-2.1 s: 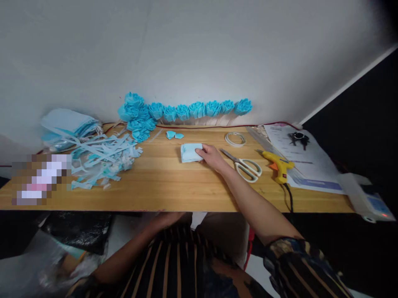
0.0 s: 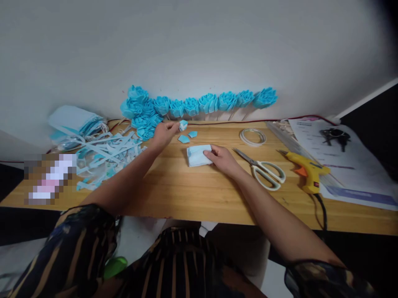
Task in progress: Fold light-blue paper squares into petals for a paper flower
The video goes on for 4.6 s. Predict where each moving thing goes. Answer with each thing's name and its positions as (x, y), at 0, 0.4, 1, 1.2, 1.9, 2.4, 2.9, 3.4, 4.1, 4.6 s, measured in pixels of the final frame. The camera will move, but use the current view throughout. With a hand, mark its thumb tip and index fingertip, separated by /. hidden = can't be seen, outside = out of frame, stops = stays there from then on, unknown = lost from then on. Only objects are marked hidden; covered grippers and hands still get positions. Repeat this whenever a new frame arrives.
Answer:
small blue folded petal: (183, 125) (181, 132) (180, 133) (179, 133) hidden hidden hidden hidden hidden hidden
small blue folded petal: (184, 139) (184, 139) (184, 139) (184, 139) (186, 140) (188, 126) (185, 133) (187, 132) hidden hidden
left hand: (179, 125)/(179, 132) (172, 130)/(172, 131) unknown

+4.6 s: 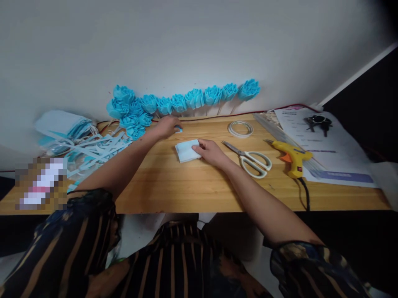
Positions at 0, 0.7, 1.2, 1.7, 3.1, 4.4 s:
left hand: (178, 129)/(182, 128) (155, 132)/(161, 132) (157, 133)/(159, 135) (153, 135)/(154, 136) (174, 136)/(174, 129) unknown

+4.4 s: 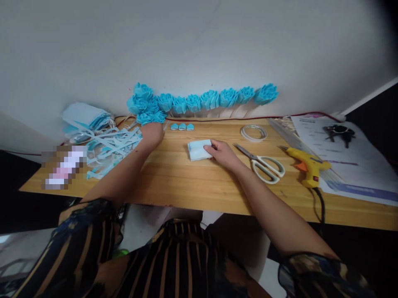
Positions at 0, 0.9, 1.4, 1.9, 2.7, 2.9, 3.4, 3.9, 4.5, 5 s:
right hand: (204, 147)/(210, 152) (203, 145)/(206, 148) (205, 145)/(205, 144) (206, 151)/(199, 143) (203, 150)/(200, 146) (201, 143)/(205, 140) (205, 154)/(202, 145) (197, 162)/(192, 144) (201, 152)/(203, 138) (205, 144)/(210, 151)

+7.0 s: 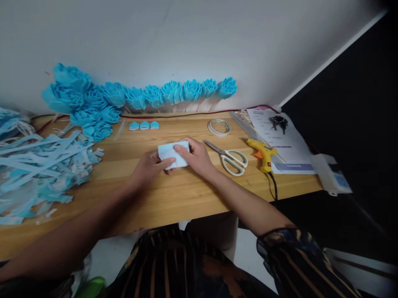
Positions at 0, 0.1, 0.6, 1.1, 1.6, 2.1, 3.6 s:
left hand: (177, 160)/(171, 165) (178, 162)/(172, 165) (170, 151)/(167, 157) (168, 151)/(166, 154) (179, 165)/(173, 166) (171, 152)/(164, 157) (179, 166)/(165, 172)

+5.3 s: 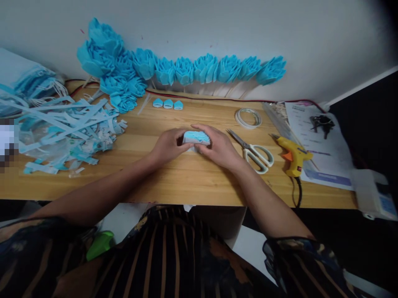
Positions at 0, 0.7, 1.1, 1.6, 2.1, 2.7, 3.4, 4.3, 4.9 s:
right hand: (198, 145)/(190, 126) (196, 145)/(191, 123) (194, 144)/(193, 124) (198, 136)/(200, 135) (197, 139)/(198, 125) (195, 141)/(197, 137) (199, 143)/(190, 132) (192, 144)/(191, 123) (193, 138)/(196, 134)

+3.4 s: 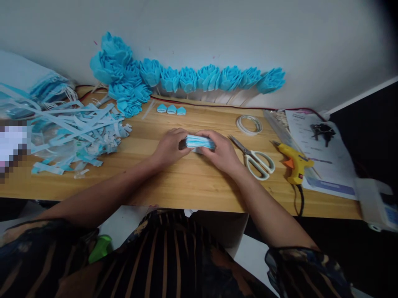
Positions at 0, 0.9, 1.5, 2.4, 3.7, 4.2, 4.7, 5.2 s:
stack of light-blue paper squares: (200, 142) (195, 149) (202, 141) (205, 136) (195, 145) (200, 143) stops
left hand: (190, 148)/(190, 143) (192, 145)/(193, 145) (196, 147)/(196, 145) (202, 149)/(201, 134) (192, 143)/(190, 142) (198, 148)/(197, 145) (201, 154)/(199, 149) (196, 139)/(191, 144)
right hand: (201, 148)/(193, 137) (194, 149)/(194, 128) (196, 143)/(198, 139) (201, 141)/(203, 122) (198, 145)/(197, 139) (204, 138)/(203, 136) (205, 137)/(204, 138) (204, 134)/(204, 136)

